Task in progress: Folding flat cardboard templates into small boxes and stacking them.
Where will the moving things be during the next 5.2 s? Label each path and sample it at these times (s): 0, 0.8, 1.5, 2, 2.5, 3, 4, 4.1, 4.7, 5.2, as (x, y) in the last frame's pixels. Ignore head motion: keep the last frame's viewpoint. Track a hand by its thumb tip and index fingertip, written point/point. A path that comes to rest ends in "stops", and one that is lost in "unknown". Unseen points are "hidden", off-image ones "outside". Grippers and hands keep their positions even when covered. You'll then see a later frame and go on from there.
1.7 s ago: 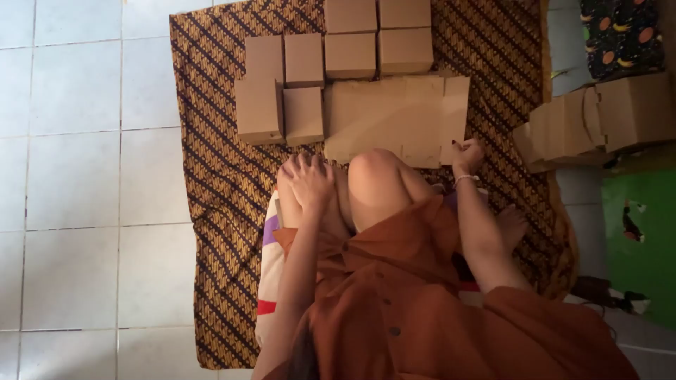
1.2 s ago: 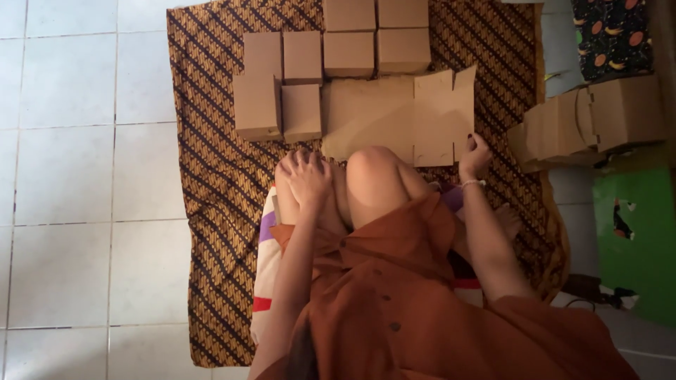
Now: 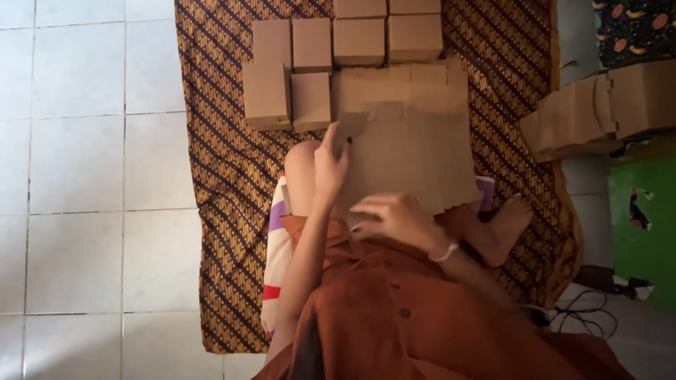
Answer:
brown cardboard box template: (406, 164) (410, 132) (391, 131) stops
left hand: (346, 147)/(338, 122) (374, 144)/(387, 148) (373, 147)/(362, 118) (390, 153)/(342, 119) (397, 155)/(348, 122) (399, 151)/(339, 122) (396, 159)/(337, 136) (396, 162)/(336, 137) (396, 160)/(332, 132) (394, 162)/(330, 134)
right hand: (355, 223)/(353, 211) (460, 96)/(457, 102) (436, 122)/(434, 126) (418, 133)/(422, 139) (413, 137)/(417, 141) (407, 138)/(411, 142) (404, 145)/(406, 151) stops

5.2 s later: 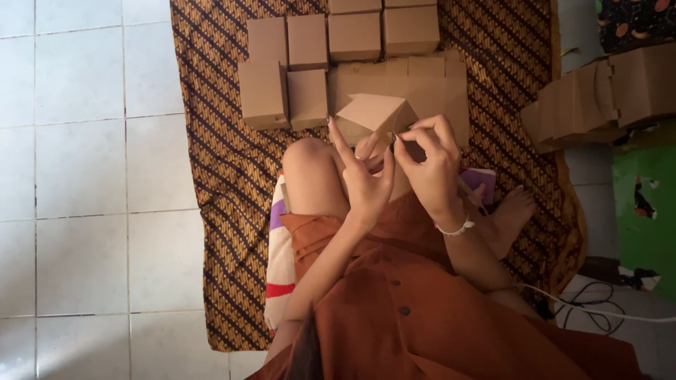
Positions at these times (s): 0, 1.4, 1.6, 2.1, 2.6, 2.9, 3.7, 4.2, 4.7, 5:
brown cardboard box template: (387, 118) (382, 119) (382, 119) (377, 116) (371, 110) (385, 103) (343, 77) (414, 109) (413, 110) (406, 108)
left hand: (389, 153)/(323, 127) (386, 155)/(320, 137) (386, 154)/(318, 137) (373, 164)/(307, 138) (373, 139)/(301, 123) (403, 165)/(327, 131) (376, 144)/(393, 124) (418, 173)/(433, 162) (409, 162)/(420, 159) (413, 150)/(420, 165)
right hand: (398, 137)/(402, 140) (397, 137)/(402, 140) (393, 136)/(400, 139) (379, 152)/(376, 137) (388, 167)/(399, 143) (397, 158)/(448, 107) (434, 131)/(429, 113) (435, 135)/(439, 142) (454, 130)/(457, 134) (433, 140)/(442, 145)

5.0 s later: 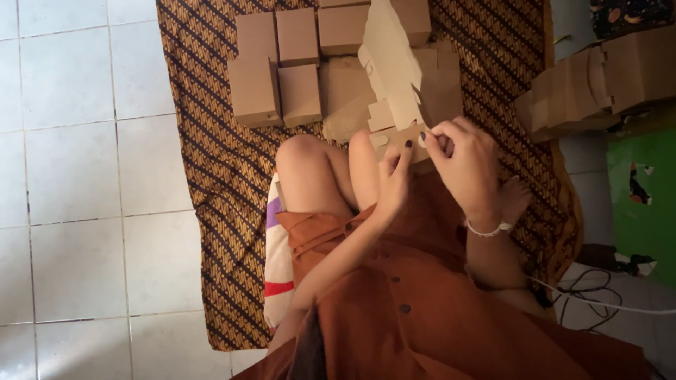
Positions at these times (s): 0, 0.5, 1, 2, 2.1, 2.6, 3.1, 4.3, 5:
brown cardboard box template: (399, 103) (399, 104) (397, 104) (395, 99) (395, 99) (391, 98) (383, 96) (399, 96) (398, 100)
left hand: (407, 146)/(415, 161) (406, 136)/(416, 141) (408, 133)/(419, 136) (401, 134)/(409, 130) (402, 132)/(413, 139) (395, 139)/(389, 133) (387, 131)/(388, 123) (397, 151)/(362, 109) (401, 143)/(358, 114)
right hand: (427, 135)/(436, 140) (425, 135)/(430, 138) (423, 133)/(428, 139) (416, 137)/(419, 139) (414, 137)/(419, 142) (408, 141)/(414, 149) (398, 158)/(399, 145) (415, 141)/(419, 144) (421, 145)/(418, 141)

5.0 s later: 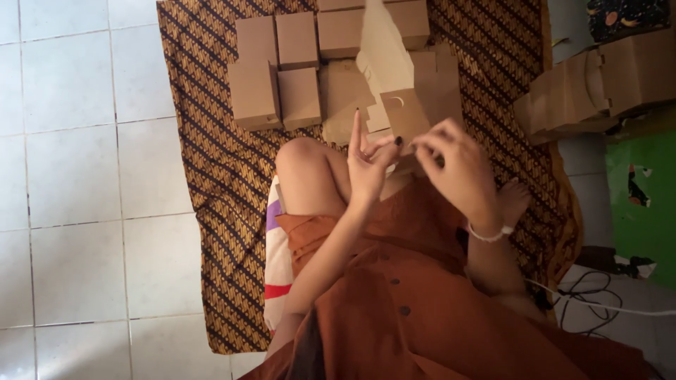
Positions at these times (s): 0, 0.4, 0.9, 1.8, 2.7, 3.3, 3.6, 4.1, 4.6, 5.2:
brown cardboard box template: (395, 101) (392, 89) (379, 84) (371, 116) (381, 135) (377, 138) (375, 138) (372, 132) (373, 133) (377, 111)
left hand: (399, 144)/(355, 115) (419, 164)/(360, 134) (371, 124)/(365, 108) (376, 118)/(368, 106) (405, 154)/(405, 134) (380, 157)/(384, 141) (379, 149)/(379, 134) (342, 151)/(333, 136) (394, 128)/(373, 116) (401, 123)/(375, 133)
right hand: (419, 146)/(416, 142) (396, 129)/(412, 118) (420, 106)/(428, 112) (428, 121)/(430, 122) (424, 115)/(430, 121) (425, 115)/(432, 120) (422, 118)/(428, 121) (418, 121)/(420, 119) (418, 127)/(421, 124) (412, 146)/(399, 131)

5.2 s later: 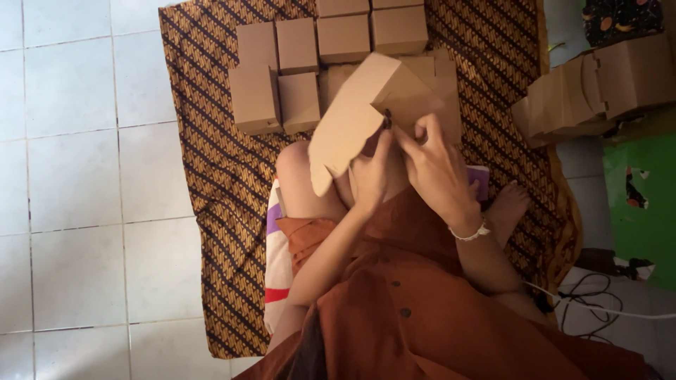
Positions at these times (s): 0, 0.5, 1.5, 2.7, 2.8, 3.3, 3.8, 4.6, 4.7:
brown cardboard box template: (375, 114) (359, 107) (374, 124) (371, 117) (371, 118) (370, 123) (374, 131) (375, 118) (375, 116)
left hand: (398, 125)/(373, 135) (330, 105)/(324, 98) (329, 140)/(348, 127) (359, 120)/(356, 115) (357, 122)/(356, 117) (377, 108)/(382, 158) (401, 142)/(379, 132) (394, 132)/(397, 128) (394, 131)/(398, 127)
right hand: (409, 148)/(396, 134) (438, 139)/(415, 119) (414, 118)/(466, 79) (425, 132)/(413, 138) (426, 131)/(414, 137) (397, 142)/(416, 138) (410, 124)/(409, 121) (419, 119)/(415, 119) (415, 120)/(413, 121)

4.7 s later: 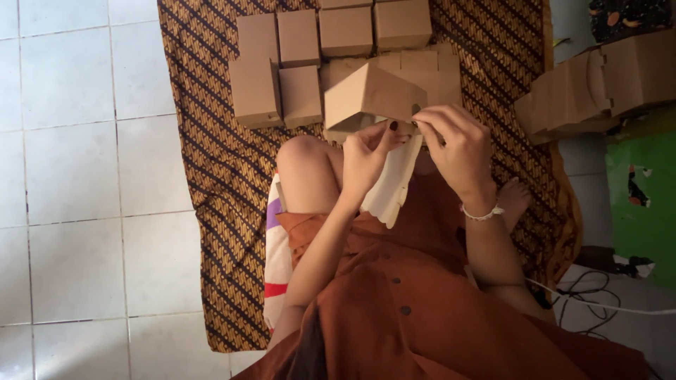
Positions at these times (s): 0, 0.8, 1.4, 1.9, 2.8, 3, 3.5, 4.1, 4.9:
brown cardboard box template: (378, 112) (383, 107) (384, 105) (384, 101) (382, 103) (383, 105) (386, 103) (391, 100) (388, 98)
right hand: (419, 116)/(416, 118) (422, 111)/(418, 114) (413, 115)/(414, 117) (412, 114)/(414, 116) (414, 116)/(414, 117) (415, 117)/(416, 116) (420, 115)/(419, 115) (424, 118)/(424, 119) (418, 130)/(410, 125)

